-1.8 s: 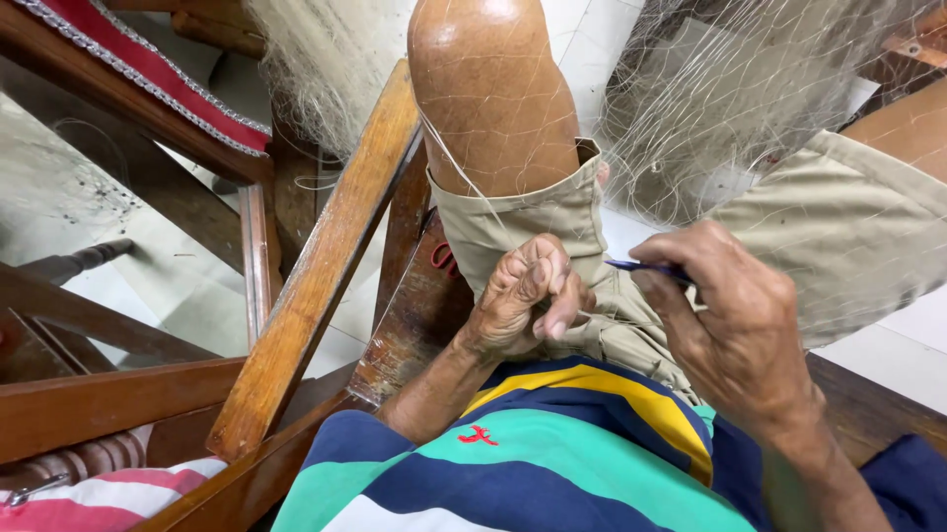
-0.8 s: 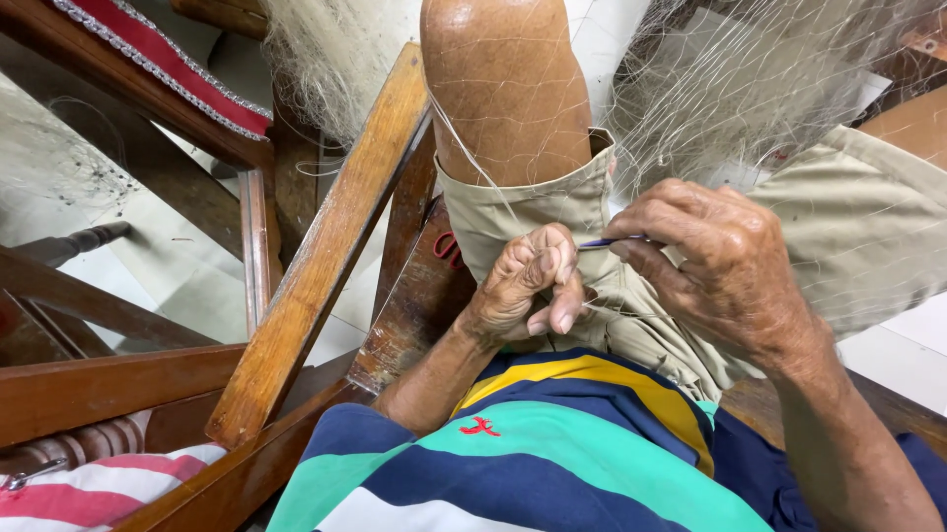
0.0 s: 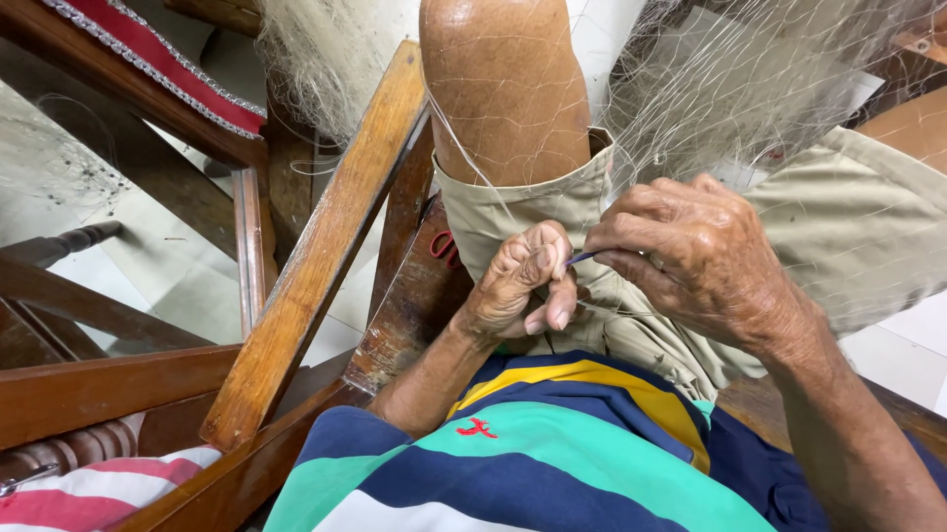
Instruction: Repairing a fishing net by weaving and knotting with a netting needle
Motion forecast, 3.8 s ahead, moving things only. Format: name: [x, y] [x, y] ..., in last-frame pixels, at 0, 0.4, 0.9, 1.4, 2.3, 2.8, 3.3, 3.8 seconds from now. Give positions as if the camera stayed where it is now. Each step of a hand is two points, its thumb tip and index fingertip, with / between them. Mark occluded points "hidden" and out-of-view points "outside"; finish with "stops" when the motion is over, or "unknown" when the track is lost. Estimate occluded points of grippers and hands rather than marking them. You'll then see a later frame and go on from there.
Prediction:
blue netting needle: [589, 254] [592, 256] [597, 247] [693, 223] [812, 299] [941, 230] [942, 141] hidden
left hand: [550, 254]/[556, 270] [555, 248]/[557, 262] [578, 239]/[584, 259] [573, 237]/[574, 258] [581, 227]/[580, 250] [584, 235]/[583, 258] stops
right hand: [593, 254]/[591, 241] [581, 262]/[580, 249] [594, 248]/[586, 237] [708, 229]/[711, 220] [801, 283]/[768, 279] [907, 222]/[853, 240] [943, 158]/[900, 140] [924, 156]/[900, 131]

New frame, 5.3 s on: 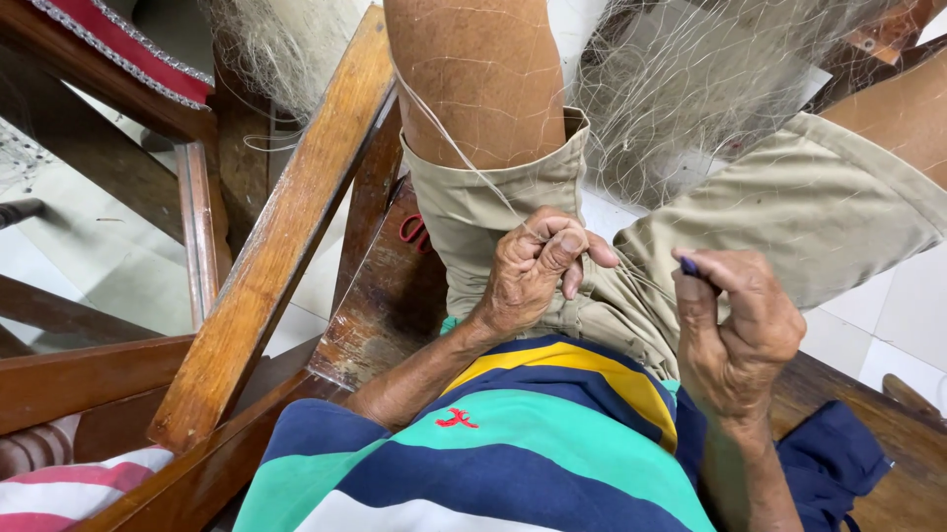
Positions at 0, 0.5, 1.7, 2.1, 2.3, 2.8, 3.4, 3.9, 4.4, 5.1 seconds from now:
blue netting needle: [690, 266] [710, 260] [603, 272] [761, 303] [740, 248] [643, 237] [667, 267] [696, 277] [675, 274] [673, 279]
left hand: [576, 236]/[580, 243] [577, 236]/[587, 256] [579, 231]/[586, 248] [576, 233]/[581, 254] [578, 238]/[583, 260] [582, 239]/[587, 256] [582, 239]/[587, 255] [571, 233]/[584, 244] [558, 242]/[571, 217] [565, 251]/[588, 221]
right hand: [683, 273]/[688, 260] [698, 269]/[714, 252] [605, 282]/[613, 273] [779, 304]/[814, 299] [719, 259]/[726, 244] [606, 230]/[606, 231] [623, 242]/[625, 246] [654, 246]/[658, 250] [634, 243]/[638, 247] [633, 249]/[636, 256]

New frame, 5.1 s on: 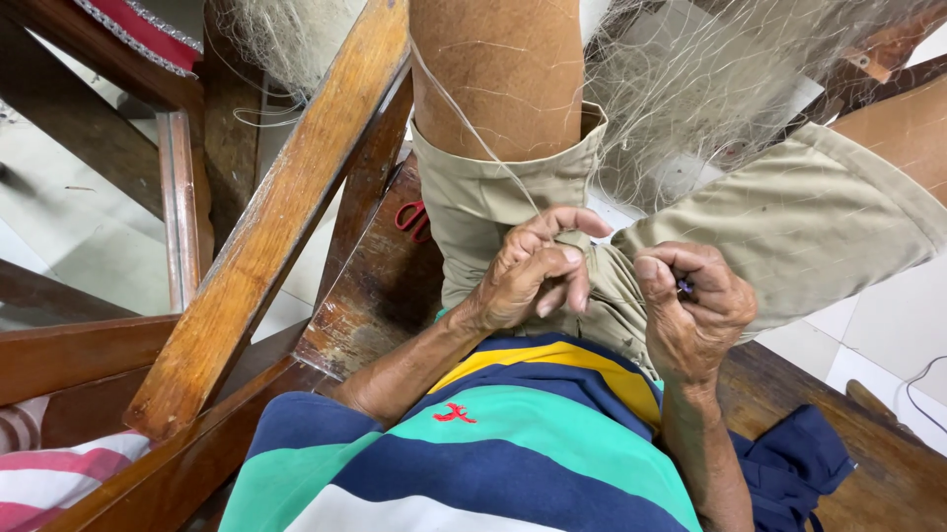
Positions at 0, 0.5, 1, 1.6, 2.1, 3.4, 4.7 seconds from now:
blue netting needle: [684, 285] [676, 278] [675, 281] [659, 274] [653, 266] [646, 257] [707, 335]
translucent nylon fishing net: [687, 95] [683, 94] [683, 94] [682, 95] [679, 95] [680, 92] [729, 98]
left hand: [576, 252]/[600, 222] [586, 259]/[612, 221] [578, 225]/[597, 231] [576, 239]/[600, 230] [581, 249]/[601, 231] [534, 218]/[555, 230] [527, 205]/[538, 202]
right hand: [645, 253]/[647, 260] [638, 246]/[642, 251] [635, 244]/[638, 249] [621, 237]/[622, 240] [615, 233]/[616, 235] [608, 226]/[608, 233] [675, 324]/[663, 338]

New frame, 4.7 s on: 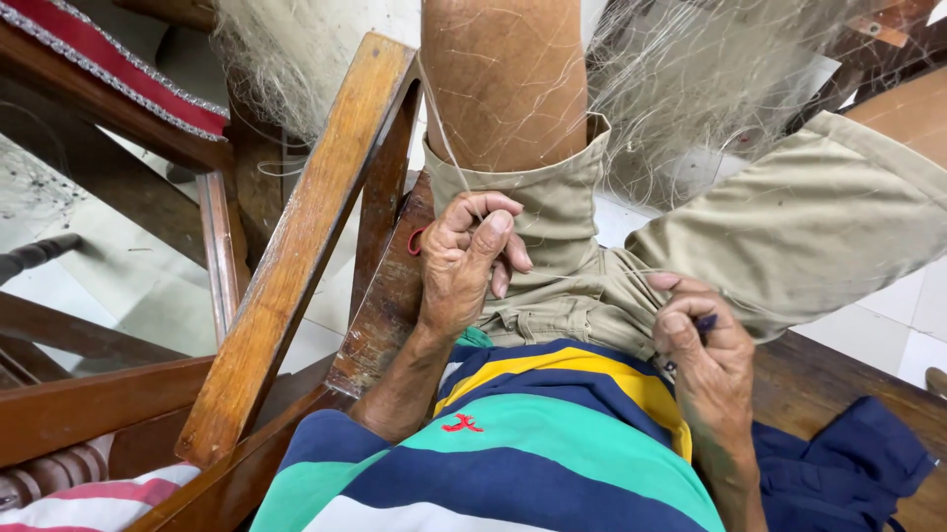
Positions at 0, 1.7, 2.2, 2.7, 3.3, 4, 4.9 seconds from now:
blue netting needle: [701, 325] hidden [946, 316] [939, 328] [944, 347] hidden [842, 332]
translucent nylon fishing net: [681, 92] hidden [751, 107] [744, 115] [736, 112] [829, 109] [777, 109]

